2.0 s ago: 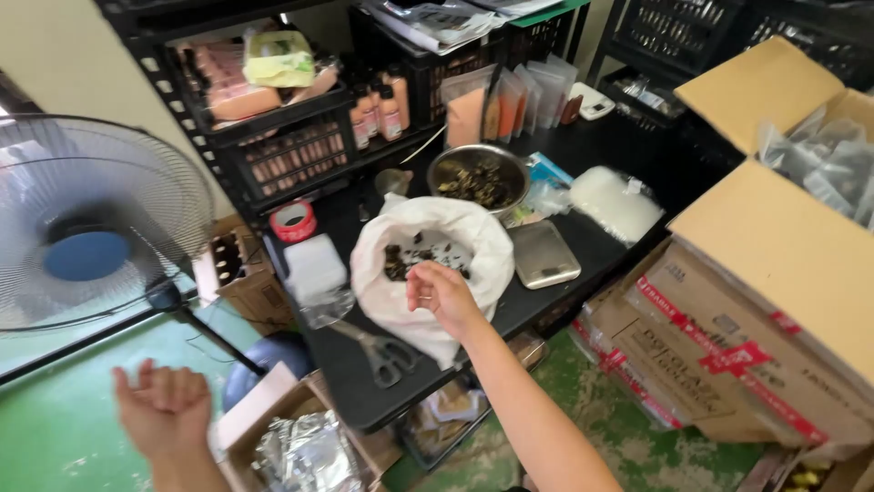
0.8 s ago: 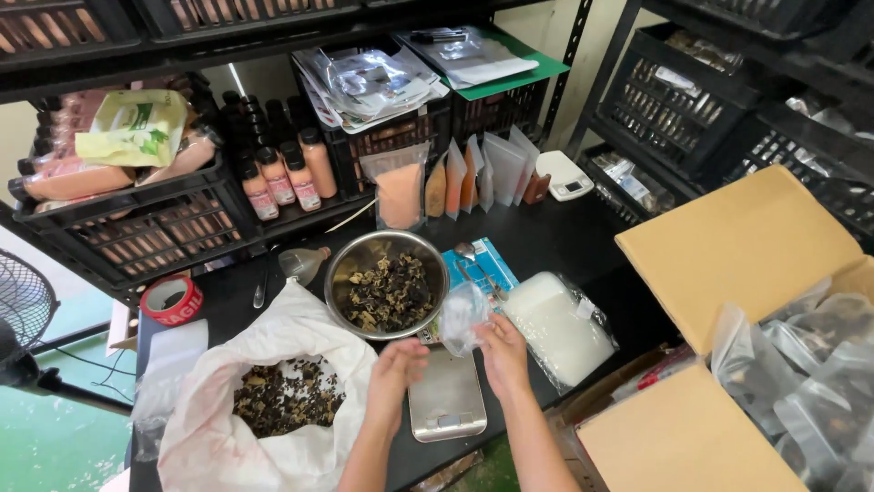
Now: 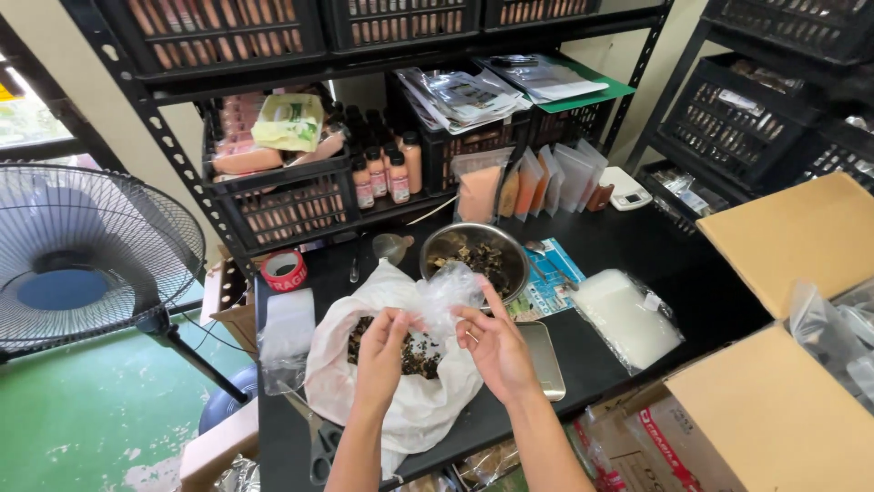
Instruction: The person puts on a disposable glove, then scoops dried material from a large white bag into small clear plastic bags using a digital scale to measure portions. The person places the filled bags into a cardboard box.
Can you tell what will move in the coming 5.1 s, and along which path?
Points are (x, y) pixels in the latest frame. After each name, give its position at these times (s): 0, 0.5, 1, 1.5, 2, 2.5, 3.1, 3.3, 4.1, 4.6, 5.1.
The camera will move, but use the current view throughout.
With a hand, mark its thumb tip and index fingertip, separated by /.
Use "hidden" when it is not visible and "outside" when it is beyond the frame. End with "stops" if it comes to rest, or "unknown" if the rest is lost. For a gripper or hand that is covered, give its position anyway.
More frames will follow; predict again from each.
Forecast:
clear disposable plastic glove: (444, 298) (408, 315) (432, 322) (447, 330) (423, 326) (421, 336) (395, 368) (398, 369) (414, 326) (443, 338) (462, 336)
left hand: (404, 314)/(415, 328) (353, 320)/(366, 325) (405, 347)/(422, 337) (441, 390)/(456, 386) (413, 372)/(422, 371) (373, 338)/(391, 343) (351, 330)/(365, 340) (355, 330)/(365, 331) (486, 409)/(488, 358) (439, 411)/(432, 409) (451, 413)/(449, 408)
right hand: (478, 316)/(482, 277) (442, 343)/(456, 295) (438, 358)/(442, 319) (456, 344)/(463, 307) (455, 343)/(444, 318) (424, 362)/(444, 361) (419, 371)/(424, 361) (431, 371)/(438, 350) (411, 349)/(395, 327) (461, 331)/(437, 315) (507, 306)/(460, 280)

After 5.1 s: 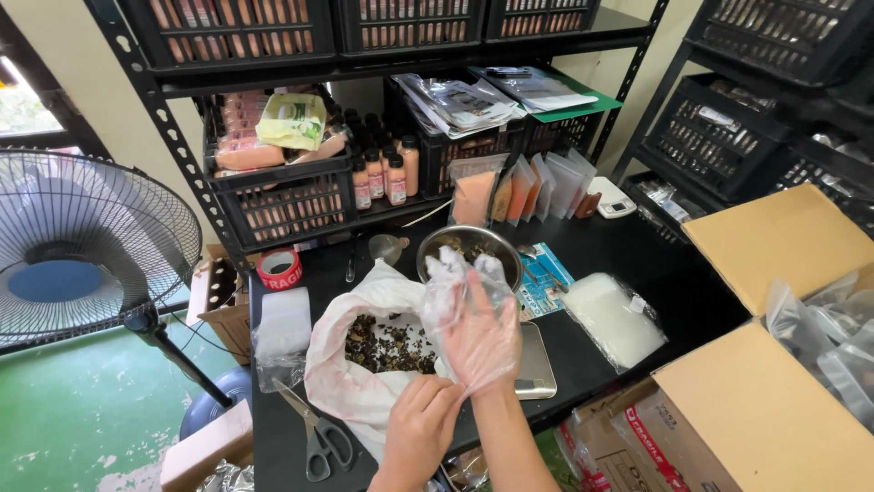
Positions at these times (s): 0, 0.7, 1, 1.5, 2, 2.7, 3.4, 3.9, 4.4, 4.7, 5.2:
clear disposable plastic glove: (471, 323) (482, 323) (482, 323) (503, 356) (517, 374) (509, 368) (505, 360) (500, 357) (510, 366) (509, 372) (507, 375)
left hand: (463, 395)/(460, 390) (493, 417)/(467, 397) (503, 418)/(501, 429) (443, 336)/(445, 348) (431, 317)/(430, 329) (445, 315)/(441, 308) (491, 343)/(489, 337) (507, 378)/(504, 380) (436, 316)/(436, 312) (430, 314)/(432, 325) (430, 311)/(420, 306)
right hand: (513, 296)/(469, 270) (540, 294)/(480, 253) (541, 295)/(488, 250) (549, 304)/(494, 268) (561, 318)/(477, 305) (531, 320)/(472, 296) (542, 313)/(483, 278) (538, 316)/(486, 279) (545, 325)/(488, 285) (549, 326)/(481, 295) (547, 329)/(487, 288)

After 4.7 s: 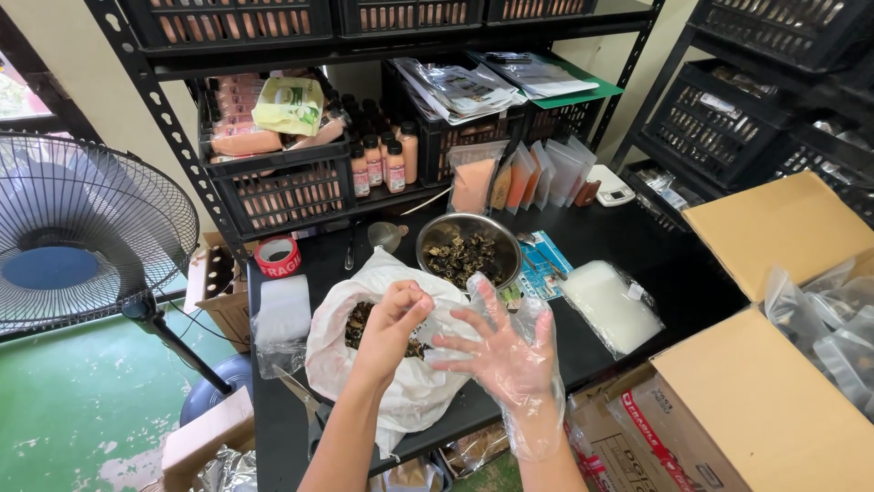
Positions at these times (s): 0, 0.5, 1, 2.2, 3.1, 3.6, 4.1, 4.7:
clear disposable plastic glove: (508, 358) (506, 361) (508, 369) (522, 371) (529, 371) (535, 363) stops
left hand: (429, 301)/(431, 312) (429, 297)/(418, 293) (477, 334)/(472, 344) (430, 318)/(437, 325) (420, 307)/(409, 307) (444, 335)/(450, 342) (441, 334)/(449, 335) (445, 329)/(445, 335)
right hand: (548, 312)/(480, 281) (546, 315)/(486, 274) (538, 326)/(477, 283) (549, 325)/(486, 284) (566, 336)/(492, 293) (593, 328)/(526, 278) (588, 329)/(521, 280) (584, 327)/(523, 277)

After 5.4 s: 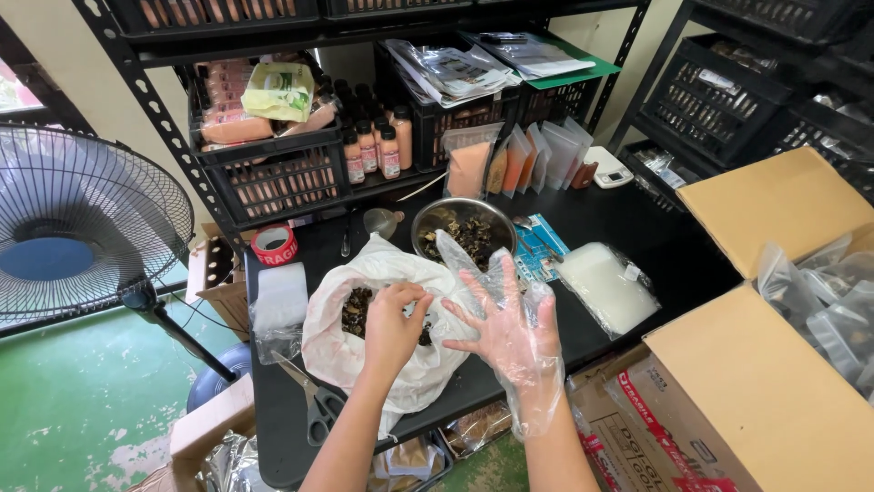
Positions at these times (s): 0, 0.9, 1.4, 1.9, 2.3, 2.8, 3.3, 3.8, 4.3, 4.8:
clear disposable plastic glove: (508, 335) (547, 347) (547, 349) (567, 344) (621, 325) (612, 316) (596, 314) (601, 321) (593, 323) (556, 328)
left hand: (429, 297)/(427, 297) (442, 283)/(442, 288) (469, 309)/(454, 298) (487, 309)/(484, 307) (498, 276)/(503, 279) (516, 288)/(513, 288) (504, 293)/(506, 293) (515, 297)/(516, 297) (506, 303)/(506, 304) (474, 322)/(452, 312)
right hand: (554, 299)/(509, 254) (603, 316)/(551, 264) (602, 315)/(552, 266) (617, 311)/(570, 267) (674, 299)/(617, 256) (668, 284)/(607, 247) (644, 278)/(582, 246) (651, 287)/(593, 250) (639, 289)/(584, 250) (598, 289)/(540, 254)

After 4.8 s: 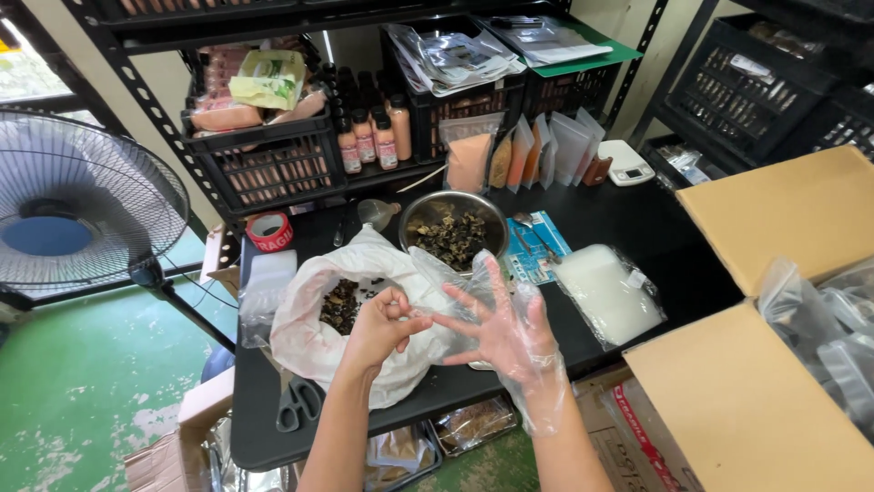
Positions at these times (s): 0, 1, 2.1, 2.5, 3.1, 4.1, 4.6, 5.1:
clear disposable plastic glove: (505, 338) (438, 340) (422, 333) (418, 336) (444, 346) (406, 365) (339, 376) (271, 397)
left hand: (427, 324)/(405, 312) (381, 340)/(373, 335) (360, 337)/(361, 328) (364, 354)/(364, 343) (242, 307)/(236, 315) (310, 360)/(310, 353) (281, 338)/(277, 331) (182, 371)/(174, 376)
right hand: (542, 299)/(491, 257) (484, 312)/(443, 257) (455, 299)/(426, 248) (455, 302)/(418, 249) (501, 308)/(459, 254) (443, 326)/(380, 296) (382, 324)/(317, 331) (286, 350)/(214, 378)

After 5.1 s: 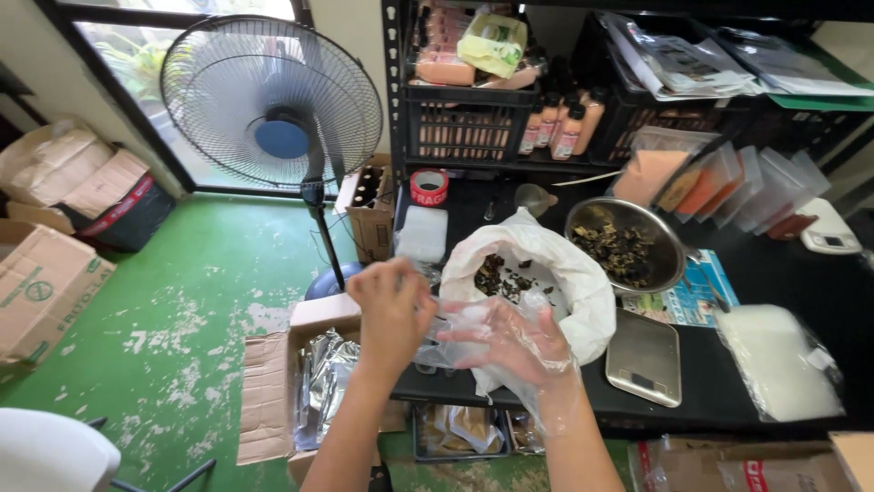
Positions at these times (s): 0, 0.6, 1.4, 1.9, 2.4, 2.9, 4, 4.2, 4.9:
clear disposable plastic glove: (512, 344) (482, 351) (433, 362) (440, 353) (465, 339) (526, 340) (552, 358) (560, 363) (567, 361)
left hand: (420, 293)/(420, 295) (425, 330)/(428, 332) (405, 331)/(399, 341) (422, 315)/(412, 313) (476, 321)/(474, 323) (482, 283)/(482, 281) (511, 305)/(500, 309) (489, 294)/(494, 294) (511, 305)/(518, 308)
right hand: (551, 308)/(479, 310) (503, 309)/(451, 324) (427, 304)/(366, 317) (438, 296)/(393, 296) (496, 289)/(432, 273) (553, 289)/(489, 279) (593, 315)/(516, 305) (607, 322)/(523, 312) (608, 324)/(526, 315)

